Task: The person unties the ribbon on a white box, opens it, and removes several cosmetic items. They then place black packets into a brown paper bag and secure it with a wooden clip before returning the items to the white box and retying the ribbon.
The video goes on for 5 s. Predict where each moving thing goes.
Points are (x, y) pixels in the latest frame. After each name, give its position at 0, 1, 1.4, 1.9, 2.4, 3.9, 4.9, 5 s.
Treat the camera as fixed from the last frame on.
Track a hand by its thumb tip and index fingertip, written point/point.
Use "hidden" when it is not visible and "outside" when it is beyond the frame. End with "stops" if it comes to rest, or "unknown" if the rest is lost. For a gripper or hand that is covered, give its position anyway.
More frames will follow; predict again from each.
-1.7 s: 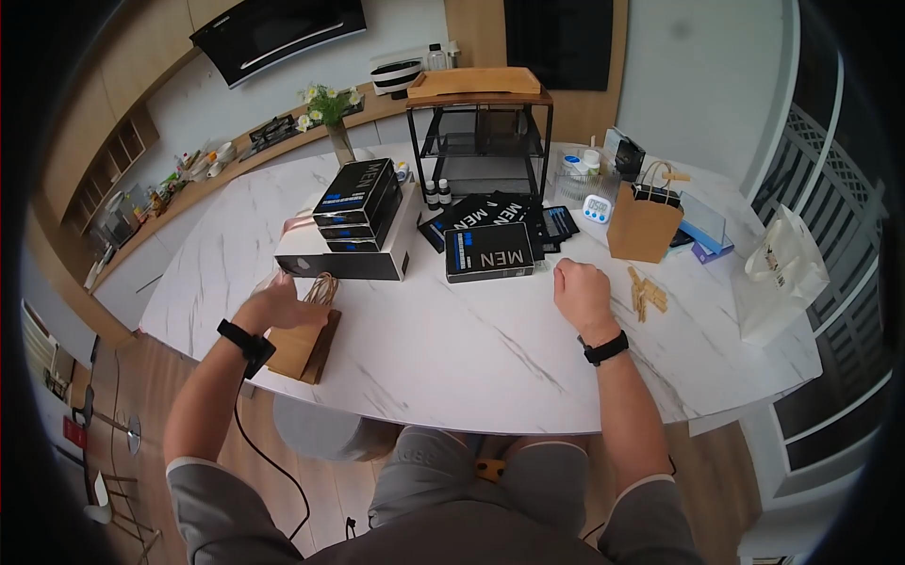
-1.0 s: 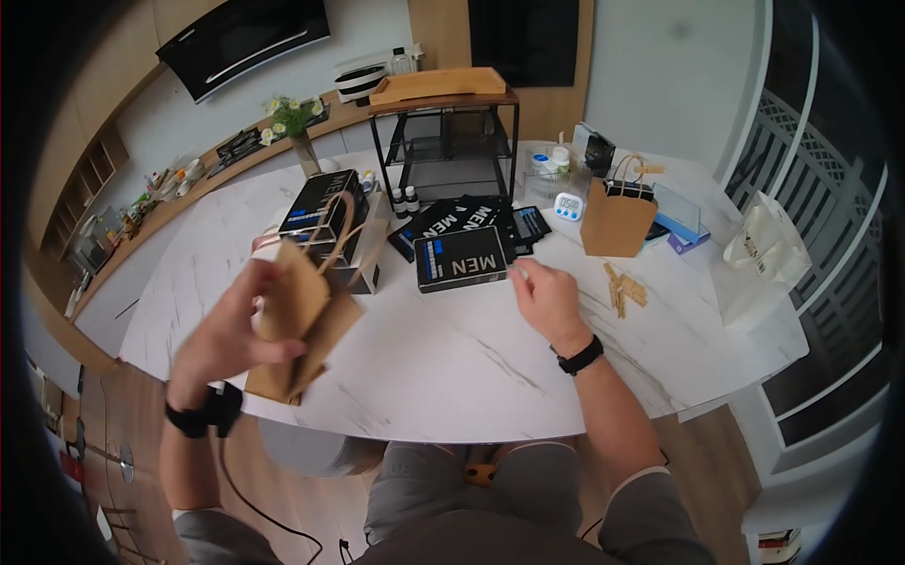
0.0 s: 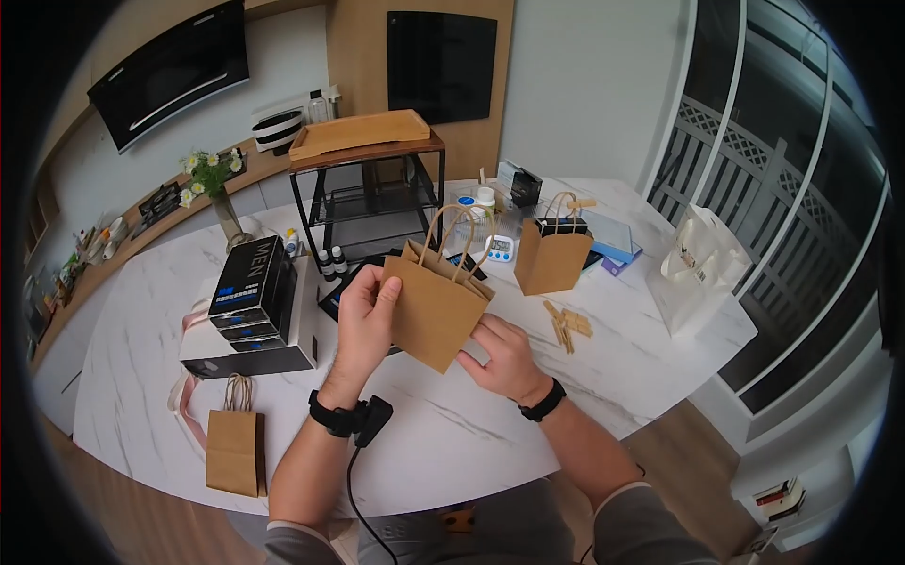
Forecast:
brown paper bag: (434, 308) (424, 330) (469, 331) (450, 365) (465, 354) (449, 350) (419, 295) (421, 301)
left hand: (396, 276)/(399, 284) (406, 288)/(410, 285) (474, 370)/(472, 355) (424, 336)/(433, 297) (431, 310)/(446, 302) (416, 319)/(427, 291) (357, 272)/(347, 246) (359, 284)/(346, 246)
right hand: (462, 349)/(463, 328) (479, 341)/(462, 330) (451, 358)/(447, 316) (452, 393)/(443, 355) (462, 375)/(451, 339) (454, 369)/(449, 332) (491, 319)/(496, 320) (486, 324)/(490, 323)

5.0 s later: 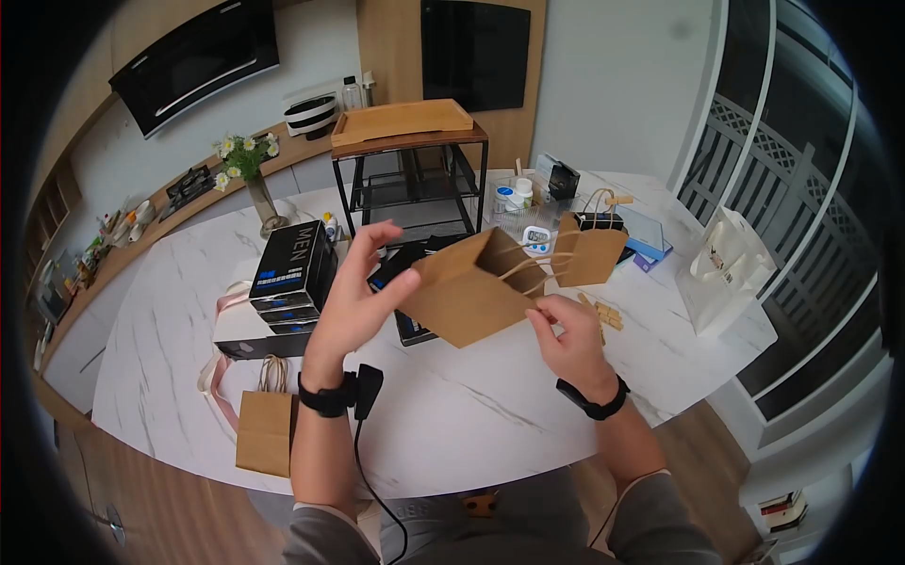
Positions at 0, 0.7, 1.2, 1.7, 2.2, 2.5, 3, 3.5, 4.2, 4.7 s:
brown paper bag: (470, 290) (454, 356) (463, 364) (460, 368) (464, 367) (463, 373) (467, 375) (471, 370) (468, 367) (455, 363)
black MEN box: (412, 322) (435, 296) (442, 298) (499, 309) (580, 309) (542, 315) (468, 336) (459, 336) stops
wooden clothespin: hidden hidden hidden hidden hidden hidden hidden hidden (604, 327) (555, 296)
left hand: (412, 271)/(398, 234) (431, 347)/(445, 339) (433, 358)/(445, 340) (428, 354)/(429, 323) (433, 358)/(434, 319) (442, 369)/(433, 322) (444, 364)/(433, 331) (435, 341)/(446, 299) (463, 310)/(463, 296) (455, 305)/(460, 291)
right hand: (530, 315)/(534, 314) (483, 293)/(488, 253) (475, 321)/(479, 277) (537, 314)/(538, 285) (631, 318)/(634, 280) (601, 315)/(600, 269) (496, 325)/(465, 302) (540, 254)/(530, 233) (604, 342)/(615, 340) (577, 306)/(582, 301)

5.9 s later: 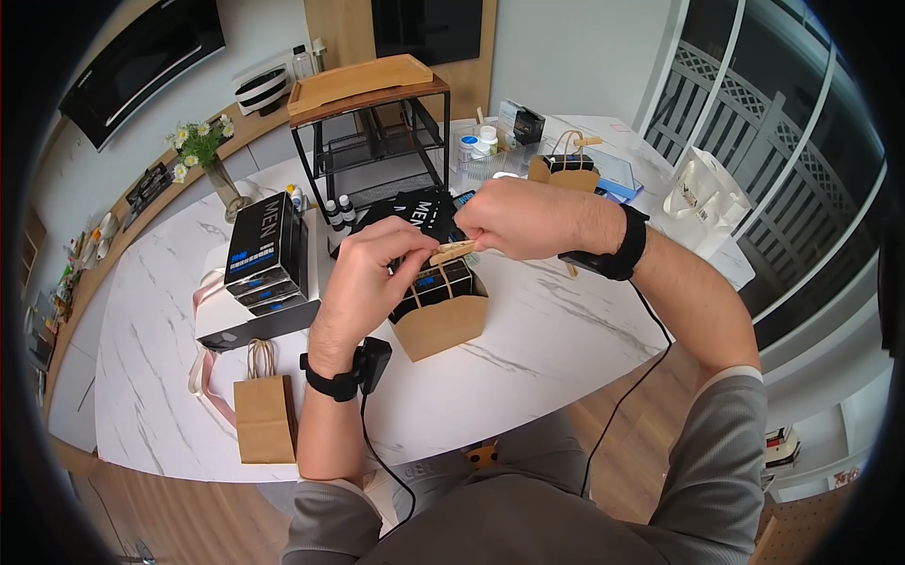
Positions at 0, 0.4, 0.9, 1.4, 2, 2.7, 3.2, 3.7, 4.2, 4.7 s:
brown paper bag: (441, 319) (440, 321) (441, 321) (442, 321) (448, 317) (444, 315) (476, 311) (533, 280) (565, 237) (568, 216)
black MEN box: (437, 287) (437, 287) (437, 287) (437, 287) (437, 287) (440, 282) (488, 277) (543, 246) (575, 204) (581, 185)
wooden clothespin: (452, 253) (450, 255) (451, 257) (452, 257) (460, 249) (460, 249) (500, 248) (563, 209) (592, 173) (603, 159)
pile of wooden clothespins: (571, 268) (571, 268) (571, 268) (571, 268) (569, 248) (629, 286) stops
left hand: (423, 254)/(429, 242) (426, 254)/(432, 243) (421, 258)/(437, 245) (422, 258)/(437, 244) (444, 273)/(448, 237) (411, 334)/(400, 254) (452, 310)/(448, 261) (510, 320)/(508, 234) (504, 325)/(505, 250) (498, 328)/(503, 258)
right hand: (481, 252)/(493, 239) (480, 254)/(492, 242) (482, 256)/(493, 245) (478, 257)/(488, 245) (559, 262)/(563, 236) (621, 295)/(610, 268) (558, 314)/(557, 291) (559, 290)/(564, 289) (594, 242)/(597, 246) (601, 227)/(602, 229)

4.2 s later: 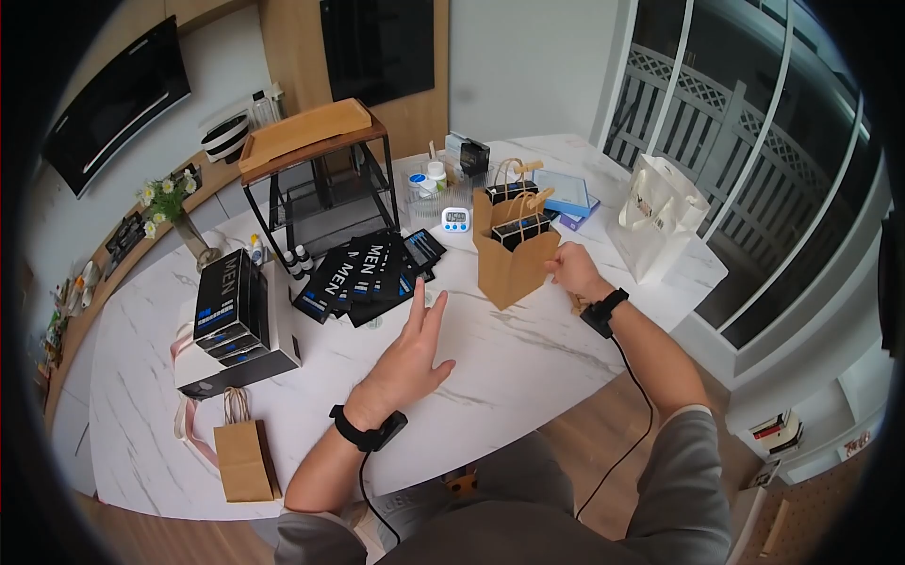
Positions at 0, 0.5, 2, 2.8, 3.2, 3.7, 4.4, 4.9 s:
brown paper bag: (516, 266) (518, 244) stops
black MEN box: (520, 233) (528, 213) stops
black MEN box: (225, 297) (225, 297) (363, 264) (408, 317) (412, 322) (415, 317) (418, 325) (420, 335)
wooden clothespin: (536, 199) (548, 182) stops
left hand: (450, 364)/(442, 292) (445, 367)/(442, 300) (349, 337)/(313, 252) (393, 319)/(394, 288) (383, 325)/(375, 308) (388, 325)/(398, 316) (396, 349)/(392, 337) (423, 372)/(435, 290)
right hand: (546, 267)/(550, 270) (553, 250)/(556, 252) (429, 321)/(436, 272) (432, 332)/(435, 305) (442, 318)/(439, 293) (457, 305)/(441, 277) (438, 322)/(434, 276) (443, 325)/(433, 284)

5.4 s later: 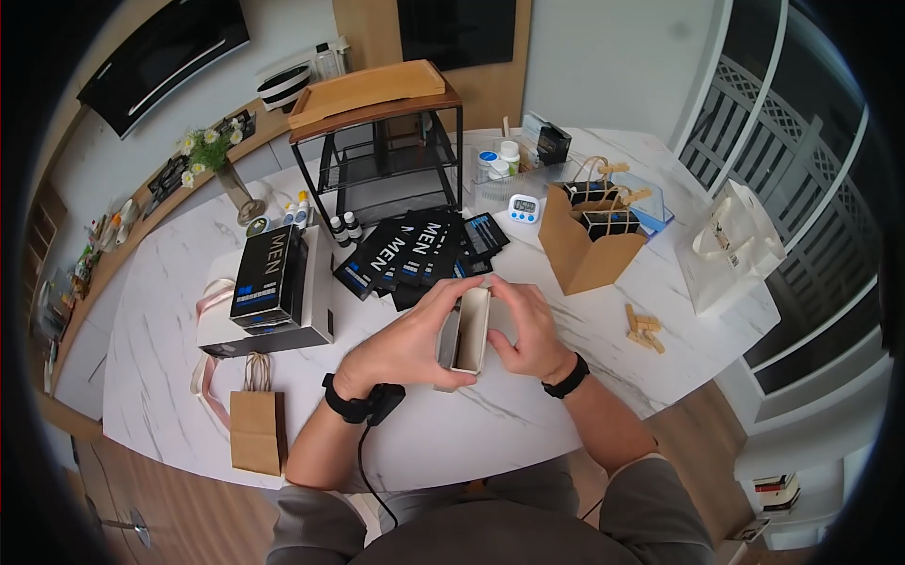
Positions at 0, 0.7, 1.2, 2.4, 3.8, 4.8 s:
black MEN box: (462, 336) (413, 383) (398, 382) (393, 339) (433, 344) (392, 332)
black MEN packet: (376, 261) (346, 266) (388, 295) (367, 287) (385, 356) (359, 334)
left hand: (471, 384)/(485, 281) (455, 425)/(467, 367) (439, 416)/(447, 354) (417, 336)/(357, 251) (437, 378)/(428, 283) (413, 354)/(375, 257)
right hand: (494, 329)/(496, 278) (381, 271)/(367, 246) (412, 302)/(400, 268) (443, 241)/(439, 238) (436, 282)/(457, 244) (424, 263)/(446, 244)

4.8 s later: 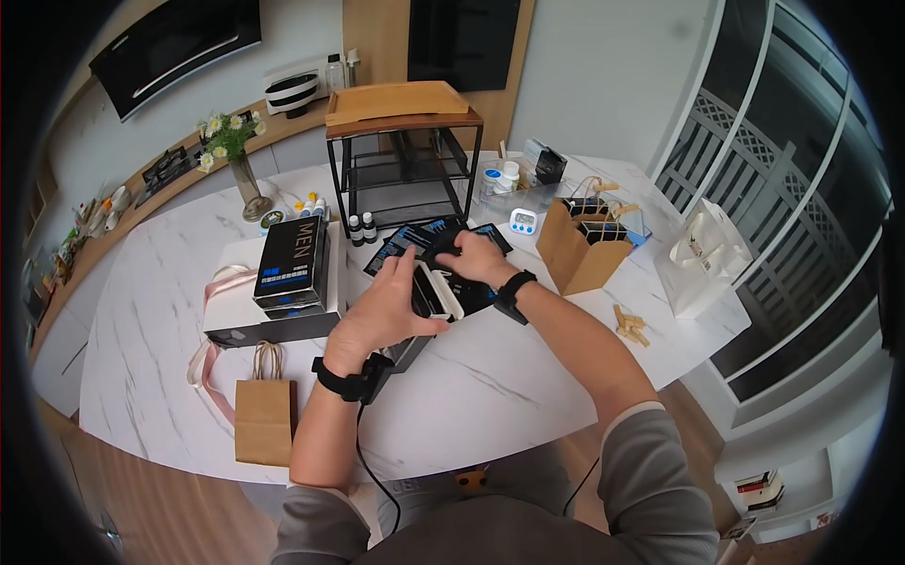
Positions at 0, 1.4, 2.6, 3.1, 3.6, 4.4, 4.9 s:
black MEN packet: (447, 247) (429, 286) hidden hidden hidden hidden hidden
black MEN packet: hidden (465, 264) (471, 241) (437, 291) hidden hidden hidden
black MEN packet: hidden hidden hidden (469, 264) (461, 248) (473, 236) (467, 251)
right hand: (439, 261)/(458, 247) (459, 225)/(465, 222) (495, 224)/(488, 216) (463, 219)/(474, 209) (467, 270)/(479, 238) (498, 218)/(492, 218) (486, 226)/(480, 225)

